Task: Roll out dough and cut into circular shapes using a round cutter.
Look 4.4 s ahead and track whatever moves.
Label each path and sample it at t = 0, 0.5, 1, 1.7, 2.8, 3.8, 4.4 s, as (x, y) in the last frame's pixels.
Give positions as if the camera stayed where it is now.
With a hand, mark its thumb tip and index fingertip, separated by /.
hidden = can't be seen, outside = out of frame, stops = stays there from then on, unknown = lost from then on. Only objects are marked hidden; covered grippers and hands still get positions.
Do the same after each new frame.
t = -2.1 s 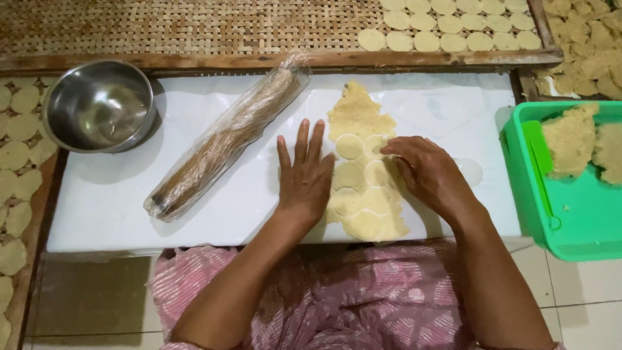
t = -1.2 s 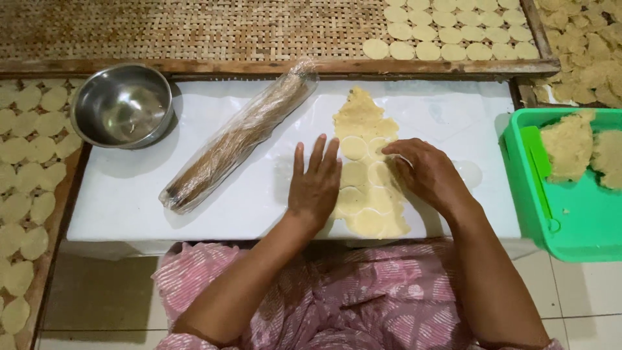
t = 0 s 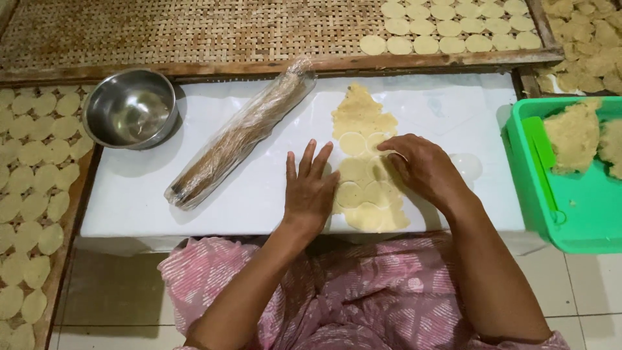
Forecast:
strip of excess yellow dough: (389, 218) (332, 204) (331, 203) (334, 206) (355, 221) (382, 205) (383, 194)
left hand: (335, 183)/(336, 177) (324, 202)/(316, 196) (323, 196)/(322, 195) (327, 206)/(329, 187) (349, 222)/(344, 220) (384, 191)/(372, 188) (379, 191)/(380, 189)
right hand: (395, 159)/(380, 150) (395, 160)/(380, 151) (396, 161)/(377, 151) (396, 159)/(379, 151) (393, 163)/(379, 154) (377, 187)/(367, 170) (399, 196)/(392, 185)

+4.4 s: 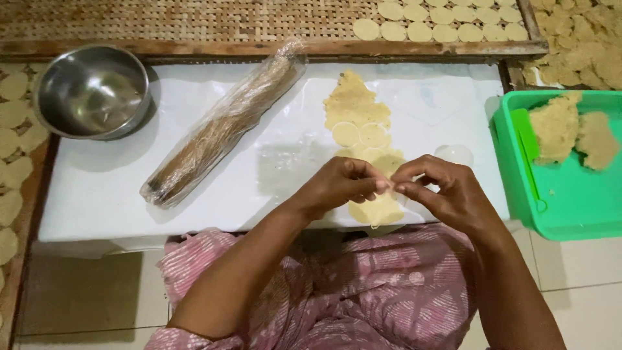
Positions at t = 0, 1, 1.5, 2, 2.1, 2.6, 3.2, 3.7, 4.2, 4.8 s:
strip of excess yellow dough: (390, 191) (409, 182) (442, 112) (410, 87) (403, 94) (398, 101) (398, 94) stops
left hand: (383, 186)/(380, 184) (356, 151)/(362, 139) (332, 128)/(338, 118) (323, 121)/(331, 109) (324, 121)/(331, 109) (335, 123)/(341, 113) (333, 110)/(335, 125) (334, 112)/(334, 126) (335, 114)/(335, 129) (337, 116)/(336, 131)
right hand: (401, 191)/(395, 180) (421, 188)/(426, 180) (489, 102)/(487, 92) (437, 86)/(426, 74) (421, 92)/(411, 84) (411, 92)/(407, 89) (392, 142)/(362, 137) (397, 150)/(364, 141) (395, 153)/(362, 142) (391, 152)/(362, 142)

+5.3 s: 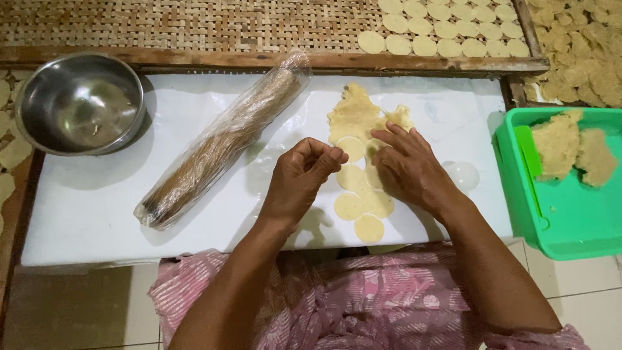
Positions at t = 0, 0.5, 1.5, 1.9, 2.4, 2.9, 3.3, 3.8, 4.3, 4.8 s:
left hand: (341, 149)/(337, 161) (339, 150)/(336, 160) (338, 164)/(343, 158) (338, 164)/(341, 157) (334, 144)/(338, 160) (338, 145)/(339, 161) (339, 145)/(340, 161) (339, 147)/(340, 163) (341, 150)/(340, 165) (344, 163)/(345, 160)
right hand: (381, 166)/(377, 162) (381, 169)/(387, 168) (419, 117)/(411, 115) (421, 127)/(408, 117) (384, 173)/(358, 158) (365, 223)/(354, 189) (369, 214)/(363, 187) (376, 189)/(363, 186) (371, 182)/(371, 181) (426, 124)/(426, 116)

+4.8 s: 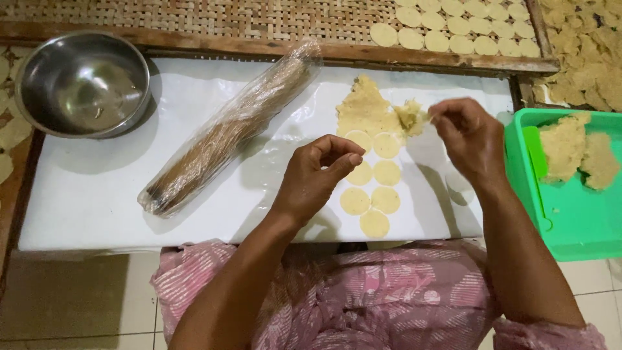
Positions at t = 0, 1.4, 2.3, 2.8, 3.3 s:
left hand: (358, 158)/(358, 156) (362, 157)/(359, 155) (372, 178)/(374, 163) (355, 160)/(351, 131) (323, 142)/(323, 118)
right hand: (438, 123)/(438, 114) (374, 238)/(372, 194) (399, 179)/(393, 171) (381, 161)/(375, 156) (425, 150)/(417, 143)

